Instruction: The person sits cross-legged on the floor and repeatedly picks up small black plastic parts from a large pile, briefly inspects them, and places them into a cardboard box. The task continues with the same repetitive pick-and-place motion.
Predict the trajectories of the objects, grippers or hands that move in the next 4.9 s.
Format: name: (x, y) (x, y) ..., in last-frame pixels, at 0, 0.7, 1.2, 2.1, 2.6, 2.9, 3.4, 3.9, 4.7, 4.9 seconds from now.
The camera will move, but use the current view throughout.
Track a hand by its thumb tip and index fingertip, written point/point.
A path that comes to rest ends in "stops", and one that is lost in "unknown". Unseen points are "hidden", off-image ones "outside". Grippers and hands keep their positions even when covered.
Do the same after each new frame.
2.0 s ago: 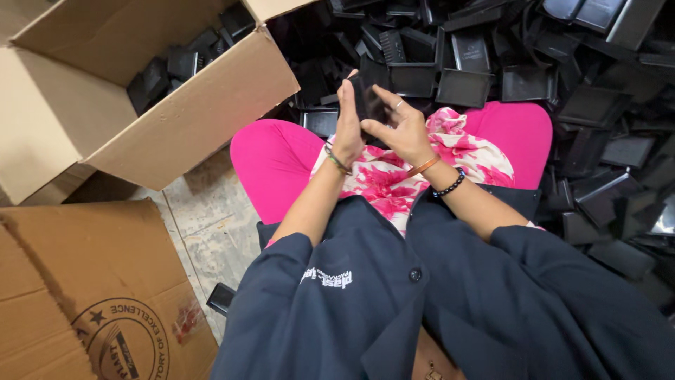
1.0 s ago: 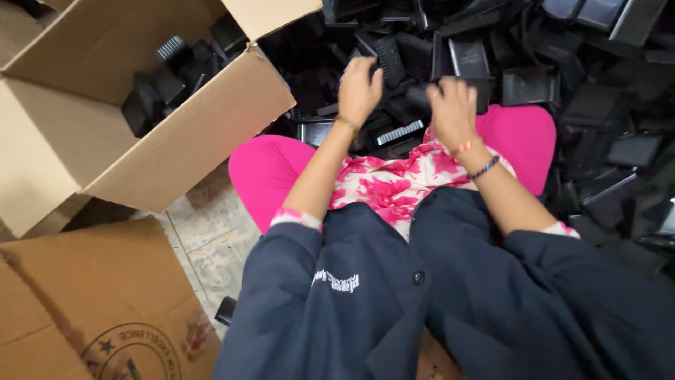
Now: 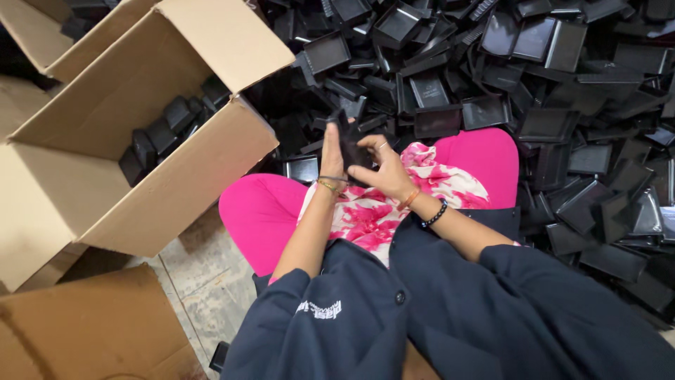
black plastic case base: (344, 142) (356, 152) (347, 140) (119, 101) hidden hidden hidden hidden hidden hidden
black plastic case lid: (359, 150) (361, 155) (353, 144) (121, 103) hidden hidden hidden hidden hidden hidden
black plastic case base: hidden hidden hidden (346, 136) (347, 129) (344, 131) (338, 134) (351, 148) (347, 149) (341, 152)
black plastic case lid: hidden hidden hidden hidden hidden hidden (341, 121) (356, 144) (353, 149) (344, 149)
left hand: (333, 125)/(346, 120) (339, 135)/(341, 118) (358, 149)/(342, 129) (140, 76)/(73, 87) (359, 137)/(329, 119) (349, 136)/(326, 119) (316, 115)/(347, 110) (342, 134)/(349, 128) (342, 142)/(339, 125) (336, 142)/(333, 126)
right hand: (354, 169)/(362, 145) (363, 166)/(365, 138) (355, 173)/(358, 144) (366, 168)/(370, 150) (352, 88)/(361, 81) (344, 105)/(353, 80) (358, 141)/(358, 129) (354, 153)/(365, 153) (351, 163)/(352, 137) (355, 157)/(349, 139)

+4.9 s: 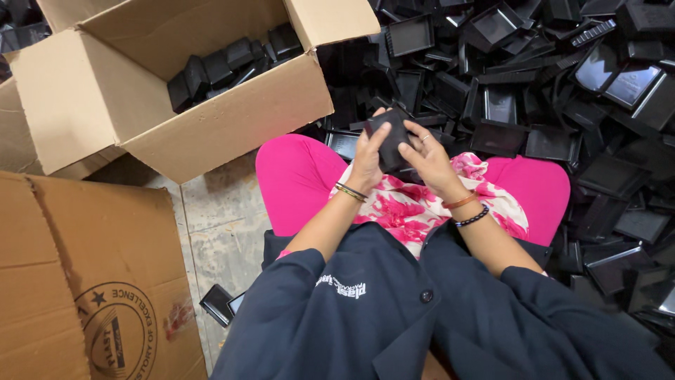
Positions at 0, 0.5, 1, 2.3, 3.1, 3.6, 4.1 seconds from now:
black plastic case base: (388, 139) (385, 147) (182, 27) hidden hidden hidden hidden
black plastic case lid: (392, 137) (386, 144) (179, 24) hidden hidden hidden hidden
black plastic case base: hidden hidden hidden (398, 111) (389, 130) (343, 126) (215, 70)
black plastic case lid: hidden hidden hidden (420, 104) (398, 133) (347, 123) (216, 67)
left hand: (388, 128)/(387, 111) (390, 161)/(386, 147) (270, 47)/(225, 30) (407, 130)/(397, 105) (370, 116)/(386, 102) (353, 128)/(339, 108) (340, 71)/(327, 59)
right hand: (402, 149)/(400, 129) (398, 164)/(397, 151) (426, 121)/(432, 112) (415, 132)/(423, 128) (391, 156)/(400, 126) (388, 161)/(391, 141) (400, 99)/(402, 86)

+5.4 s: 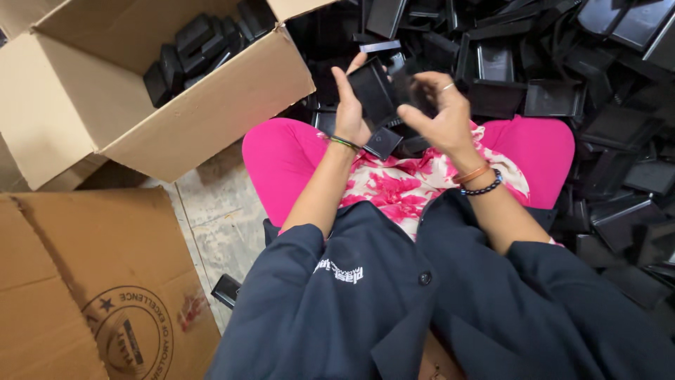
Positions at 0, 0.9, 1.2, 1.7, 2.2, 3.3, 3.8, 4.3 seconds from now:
black plastic case base: (372, 93) (207, 42) (172, 62) hidden hidden hidden hidden hidden
black plastic case lid: (418, 95) (203, 39) (172, 58) hidden hidden hidden hidden hidden
black plastic case base: hidden (384, 12) (384, 12) (391, 9) (339, 97) (377, 126) (150, 26) hidden
black plastic case lid: hidden hidden hidden (477, 94) (458, 89) (387, 127) (154, 23) hidden
left hand: (334, 70)/(368, 54) (230, 44)/(196, 27) (324, 23)/(307, 2) outside (314, 75)/(338, 56) (376, 102)/(377, 91) (166, 4)/(125, 2) (390, 54)/(387, 30)
right hand: (402, 110)/(418, 82) (413, 93)/(420, 74) (427, 42)/(428, 22) (475, 97)/(488, 73) (442, 106)/(474, 69) (391, 123)/(384, 116) unknown

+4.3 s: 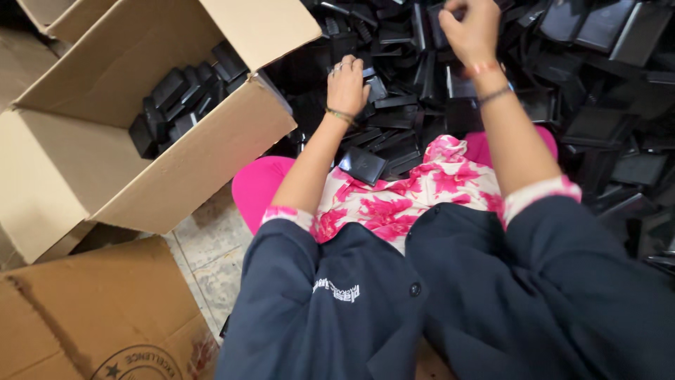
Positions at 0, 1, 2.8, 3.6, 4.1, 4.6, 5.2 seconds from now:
black plastic case base: (361, 87) (352, 128) hidden hidden hidden hidden hidden
glossy black plastic tray: (231, 332) (231, 332) (231, 332) (231, 332) outside outside hidden
glossy black plastic tray: hidden hidden (267, 331) (259, 313) outside outside hidden
left hand: (368, 81)/(361, 60) (319, 105)/(349, 88) (278, 93)/(259, 80) (251, 302)/(252, 318) (274, 374)/outside outside (321, 156)/(316, 146)

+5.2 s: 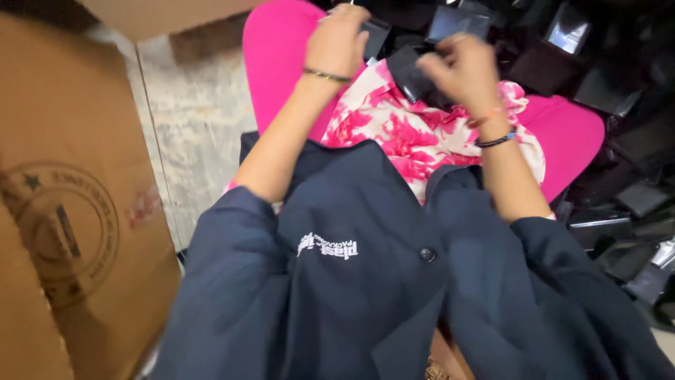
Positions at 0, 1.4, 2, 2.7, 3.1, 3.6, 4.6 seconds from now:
embossed black plastic case half: (407, 72) (403, 39) (379, 50) outside stops
black plastic case lid: (435, 70) (410, 53) (379, 51) outside stops
black plastic case base: hidden hidden hidden hidden outside (363, 10) (399, 37)
black plastic case lid: hidden hidden hidden (428, 32) (430, 35) (441, 54) (408, 44)
left hand: (357, 36)/(358, 20) (381, 0)/outside (389, 40)/(388, 24) outside outside outside (414, 36)/(405, 2)
right hand: (427, 64)/(443, 49) (406, 72)/(425, 32) (391, 76)/(393, 59) (432, 54)/(444, 34) (436, 60)/(454, 57) (444, 79)/(459, 62) (402, 65)/(436, 24)

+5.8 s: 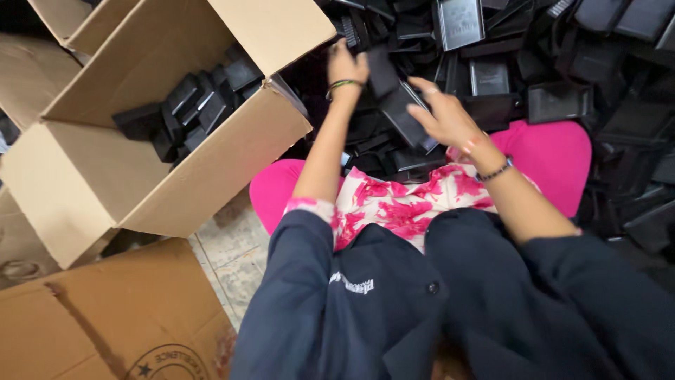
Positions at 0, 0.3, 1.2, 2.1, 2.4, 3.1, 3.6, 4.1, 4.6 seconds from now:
black plastic case base: (380, 72) (383, 68) (372, 118) (363, 139) (235, 101) hidden hidden hidden hidden
black plastic case lid: (409, 114) (443, 119) (391, 114) (367, 137) (229, 99) hidden hidden hidden hidden
black plastic case base: hidden hidden hidden hidden hidden hidden (397, 115) (361, 133) (373, 135)
ribbed black plastic case lid: hidden hidden hidden hidden hidden (478, 48) (480, 79) (385, 128) (382, 133)
left hand: (365, 42)/(341, 22) (399, 68)/(362, 36) (344, 92)/(371, 74) (367, 128)/(356, 101) (256, 87)/(212, 66) (418, 128)/(391, 125) (395, 107)/(383, 108) (332, 117)/(360, 98) (353, 114)/(375, 101)
right hand: (409, 108)/(412, 83) (434, 142)/(445, 119) (384, 133)/(389, 98) (378, 149)/(376, 133) (408, 62)/(425, 41) (486, 62)/(493, 48) (464, 99)/(488, 79) (381, 147)/(390, 116) (383, 154)/(386, 126)

